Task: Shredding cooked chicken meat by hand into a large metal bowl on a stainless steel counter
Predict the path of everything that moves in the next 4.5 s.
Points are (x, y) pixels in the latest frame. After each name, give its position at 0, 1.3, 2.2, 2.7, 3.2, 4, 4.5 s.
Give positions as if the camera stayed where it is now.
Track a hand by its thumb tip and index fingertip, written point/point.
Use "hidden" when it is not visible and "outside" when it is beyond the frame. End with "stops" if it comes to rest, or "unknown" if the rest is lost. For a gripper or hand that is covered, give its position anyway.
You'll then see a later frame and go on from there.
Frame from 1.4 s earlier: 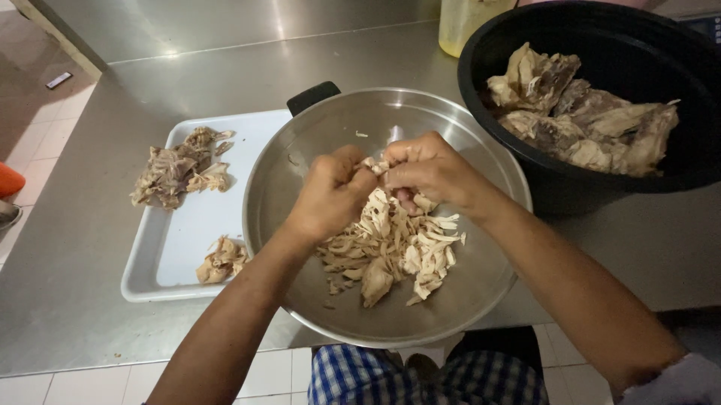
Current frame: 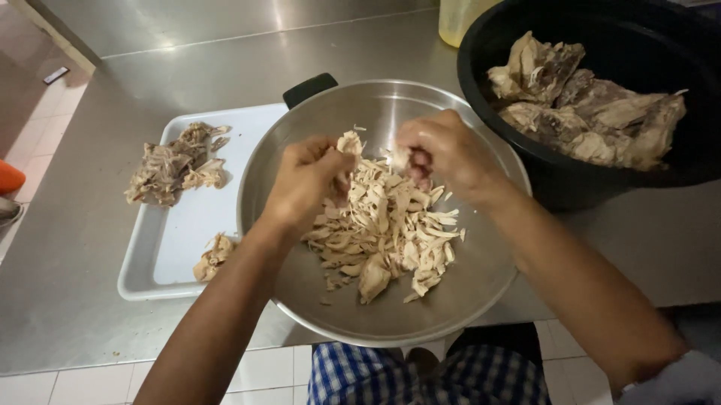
piece of cooked chicken: (372, 151) (401, 147) (408, 150) hidden hidden hidden hidden
piece of cooked chicken: hidden hidden hidden hidden (354, 166) (353, 163) (351, 151)
left hand: (348, 160)/(351, 156) (342, 151)/(344, 146) (332, 173)/(330, 192) (341, 171)/(317, 196) (355, 184)/(355, 190) (359, 172)/(339, 186) (340, 165)/(322, 182)
right hand: (405, 140)/(407, 159) (415, 117)/(411, 108) (404, 135)/(403, 158) (419, 206)/(425, 205) (361, 190)/(361, 186) (370, 173)/(359, 181) (368, 164)/(360, 158)

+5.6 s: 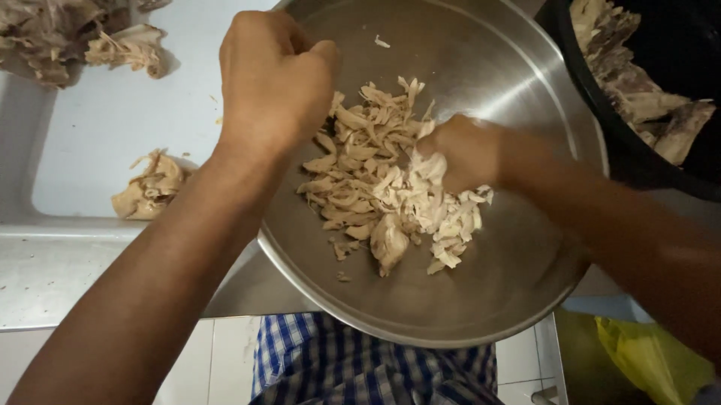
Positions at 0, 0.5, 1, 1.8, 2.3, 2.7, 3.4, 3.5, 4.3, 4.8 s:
clump of shredded chicken: (426, 171) (480, 81) (465, 65) (470, 32) (463, 47) (438, 67) (456, 52) (448, 53) (434, 51) (429, 53)
left hand: (314, 64)/(286, 73) (346, 65)/(330, 87) (443, 85)/(447, 103) (411, 72)/(411, 42) (412, 71)/(416, 45) (436, 64)/(428, 54) (413, 62)/(410, 60) (415, 67)/(418, 49) (410, 57)/(409, 1) (420, 68)/(418, 73)
right hand: (444, 179)/(422, 161) (477, 107)/(453, 88) (494, 105)/(435, 28) (504, 7)/(487, 40) (477, 73)/outside (444, 99)/(438, 33) (481, 47)/(488, 43) (487, 45)/(492, 35) (451, 80)/(444, 61) (451, 88)/(441, 83)

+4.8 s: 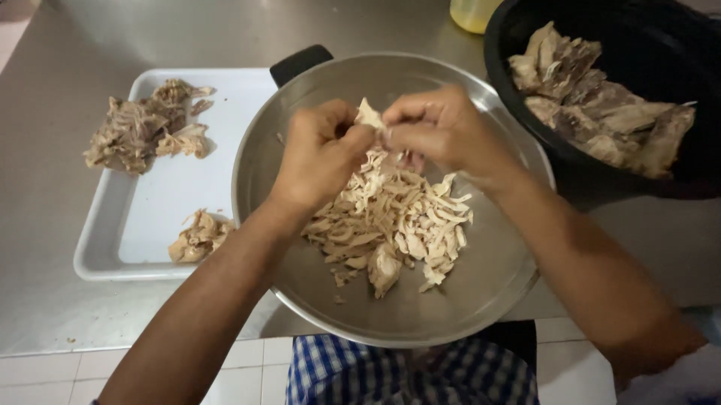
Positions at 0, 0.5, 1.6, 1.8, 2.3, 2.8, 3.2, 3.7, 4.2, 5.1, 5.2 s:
clump of shredded chicken: (371, 119) (388, 131) hidden hidden hidden hidden hidden hidden hidden hidden hidden
clump of shredded chicken: hidden hidden (414, 136) (406, 128) (388, 120) (381, 117) hidden hidden hidden hidden hidden
left hand: (369, 130)/(370, 133) (399, 143)/(378, 159) (315, 132)/(290, 141) (350, 143)/(361, 154) (384, 140)/(377, 146) (388, 154)/(379, 159) (337, 126)/(336, 134) (326, 120)/(326, 123) (327, 132)/(327, 147) (390, 125)/(384, 126) (376, 121)/(376, 132)
right hand: (388, 141)/(380, 139) (402, 147)/(392, 145) (411, 153)/(411, 128) (410, 124)/(416, 135) (392, 132)/(381, 116) (388, 133)/(376, 108) (402, 162)/(399, 157) (371, 210)/(376, 197) (358, 177)/(376, 178) (385, 124)/(385, 98) (389, 125)/(389, 101)

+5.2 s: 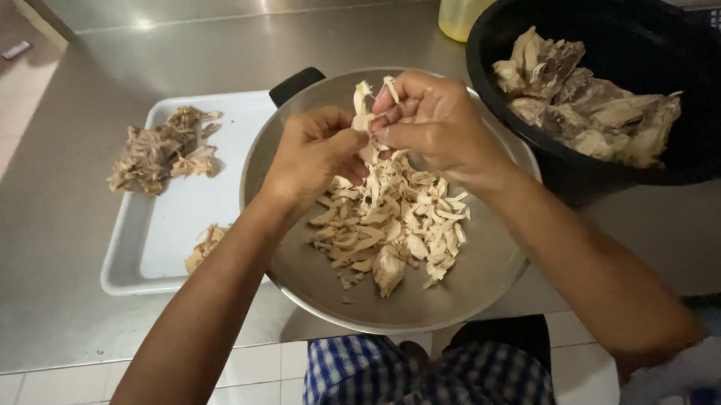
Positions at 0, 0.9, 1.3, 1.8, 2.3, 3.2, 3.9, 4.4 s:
strip of cooked chicken: (364, 115) (385, 124) (387, 127) (384, 125) (387, 138) (394, 135) hidden hidden
left hand: (368, 134)/(368, 143) (374, 138)/(376, 146) (377, 147)/(380, 154) (342, 134)/(349, 139) (387, 150)/(378, 164) (387, 154)/(390, 166) (344, 166)/(328, 182) (372, 156)/(372, 167)
right hand: (378, 136)/(376, 115) (387, 146)/(393, 146) (392, 147)/(396, 151) (389, 135)/(392, 135) (385, 159)/(394, 156) (414, 145)/(412, 140) (433, 248)/(431, 250) (379, 138)/(378, 144)

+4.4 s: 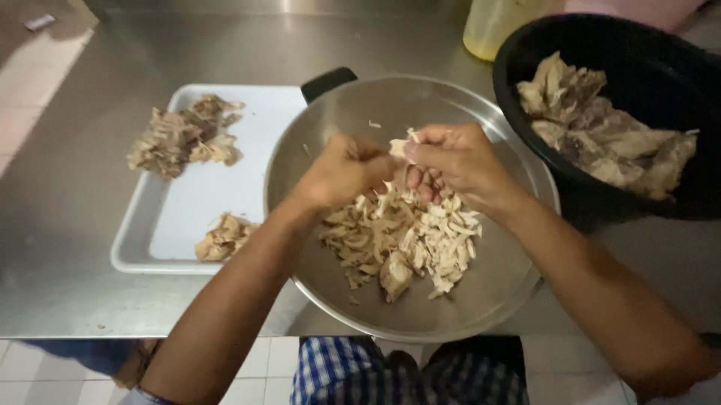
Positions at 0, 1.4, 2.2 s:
left hand: (398, 163)/(396, 174) (404, 159)/(403, 155) (407, 158)/(401, 160)
right hand: (406, 146)/(403, 152) (431, 148)/(423, 131) (409, 151)/(408, 121)

